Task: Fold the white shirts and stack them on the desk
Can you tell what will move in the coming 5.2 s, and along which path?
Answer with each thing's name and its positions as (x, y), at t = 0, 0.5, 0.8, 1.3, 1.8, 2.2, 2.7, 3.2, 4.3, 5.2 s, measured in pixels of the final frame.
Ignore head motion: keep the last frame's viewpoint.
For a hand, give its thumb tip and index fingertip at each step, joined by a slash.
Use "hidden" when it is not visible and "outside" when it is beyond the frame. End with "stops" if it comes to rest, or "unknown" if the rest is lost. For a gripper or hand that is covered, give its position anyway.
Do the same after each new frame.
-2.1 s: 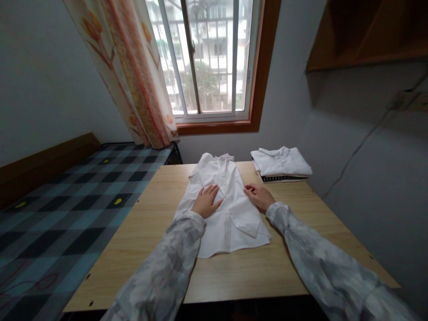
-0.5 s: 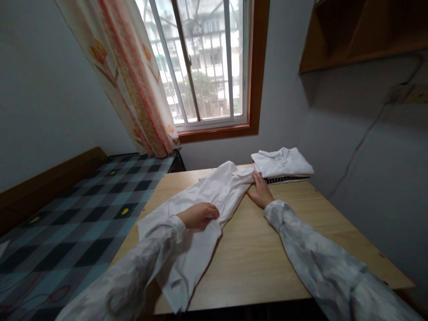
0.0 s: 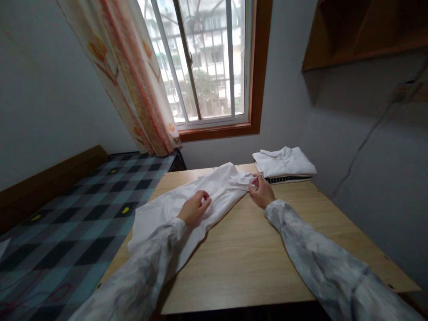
white long-sleeved shirt: (191, 212) (191, 209) (192, 206) (193, 207) (192, 208) (192, 208) (192, 207) (193, 208) (202, 204) (208, 196)
left hand: (209, 201)/(209, 202) (221, 196)/(217, 201) (220, 196)/(219, 201) (224, 199)/(218, 205) (222, 199)/(216, 205) (221, 199)/(215, 205) (215, 194)/(209, 203) (208, 207)/(205, 206) (221, 186)/(222, 192) (213, 187)/(210, 193)
right hand: (250, 186)/(250, 177) (253, 175)/(251, 178) (260, 172)/(257, 175) (267, 173)/(265, 177) (266, 175)/(266, 181) (249, 194)/(246, 194) (253, 190)/(250, 187) (254, 185)/(254, 186) (249, 193)/(247, 185) (252, 190)/(249, 180)

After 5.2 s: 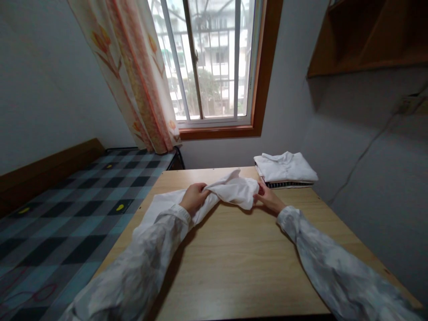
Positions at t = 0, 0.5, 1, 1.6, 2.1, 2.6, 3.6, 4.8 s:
white long-sleeved shirt: (207, 198) (215, 222) (211, 219) (208, 200) (208, 203) (208, 203) (220, 202) (217, 199)
left hand: (213, 189)/(209, 194) (226, 199)/(224, 195) (203, 194)/(203, 195) (187, 185)/(183, 186) (187, 197)/(180, 198) (185, 201)/(191, 190) unknown
right hand: (253, 194)/(250, 183) (248, 181)/(246, 177) (252, 193)/(251, 192) (273, 160)/(274, 165) (249, 185)/(256, 179) (250, 188)/(251, 191) (246, 199)/(243, 194) (277, 189)/(275, 185)

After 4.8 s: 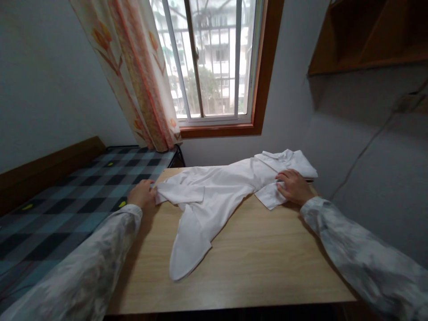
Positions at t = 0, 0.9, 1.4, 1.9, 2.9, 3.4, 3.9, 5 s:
white long-sleeved shirt: (217, 196) (213, 188) (215, 184) (211, 184) (221, 205) (223, 206) (238, 219) (237, 228)
left hand: (163, 186)/(161, 184) (187, 200)/(180, 206) (206, 208)/(203, 212) (200, 176)/(203, 182) (189, 201)/(182, 201) (173, 195)/(170, 198) (167, 185)/(160, 192) (204, 182)/(198, 183)
right hand: (277, 186)/(274, 183) (241, 181)/(240, 169) (231, 192)/(232, 175) (220, 191)/(219, 187) (259, 179)/(263, 176) (285, 164)/(284, 164) unknown

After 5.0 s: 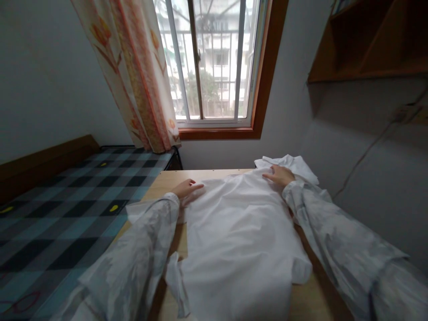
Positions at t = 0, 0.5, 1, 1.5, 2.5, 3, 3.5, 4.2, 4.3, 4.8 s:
white long-sleeved shirt: (237, 236) (238, 238) (231, 227) (229, 219) (228, 225) (226, 226) (227, 226) (228, 224) (229, 223) (226, 216)
left hand: (205, 186)/(197, 187) (214, 194)/(209, 198) (199, 170)/(199, 172) (195, 166)/(194, 167) (211, 197)/(207, 187) (168, 195)/(163, 193) (160, 183)/(159, 185) (186, 196)/(179, 193) (188, 189)/(178, 184) (177, 174)/(175, 176)
right hand: (264, 174)/(269, 171) (260, 186)/(258, 188) (262, 167)/(257, 165) (258, 159)/(255, 156) (248, 201)/(247, 189) (284, 179)/(287, 174) (291, 158)/(291, 158) (298, 181)/(303, 176) (286, 178)/(291, 171) (288, 156)/(283, 154)

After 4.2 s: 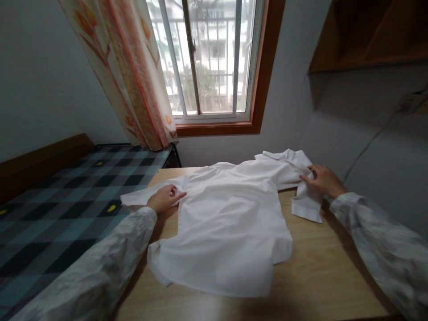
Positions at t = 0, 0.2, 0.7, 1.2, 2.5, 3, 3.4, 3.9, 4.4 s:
white long-sleeved shirt: (229, 221) (229, 220) (226, 213) (228, 198) (245, 221) (242, 222) (239, 226) (235, 231) (236, 233)
left hand: (185, 194)/(178, 191) (186, 187)/(176, 182) (174, 172)/(172, 174) (194, 183)/(189, 183) (197, 238)/(184, 240) (194, 231)/(185, 232) (184, 233)/(173, 238) (181, 222)/(175, 231) (216, 206)/(213, 193)
right hand: (299, 176)/(303, 170) (286, 173)/(291, 166) (288, 150)/(283, 148) (275, 166)/(276, 157) (298, 205)/(295, 203) (297, 235)/(304, 239) (296, 241)/(302, 240) (284, 212)/(285, 217) (256, 203)/(254, 192)

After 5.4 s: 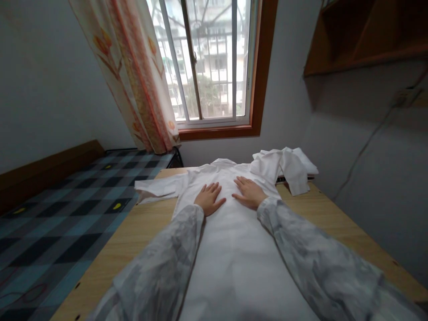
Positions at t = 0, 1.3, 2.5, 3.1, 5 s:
white long-sleeved shirt: (231, 227) (220, 227) (225, 226) (231, 226) (225, 215)
left hand: (225, 199)/(222, 187) (167, 193)/(162, 196) (194, 197)/(186, 182) (185, 191)/(182, 192) (186, 171)/(181, 172)
right hand: (233, 195)/(234, 181) (242, 190)/(244, 180) unknown

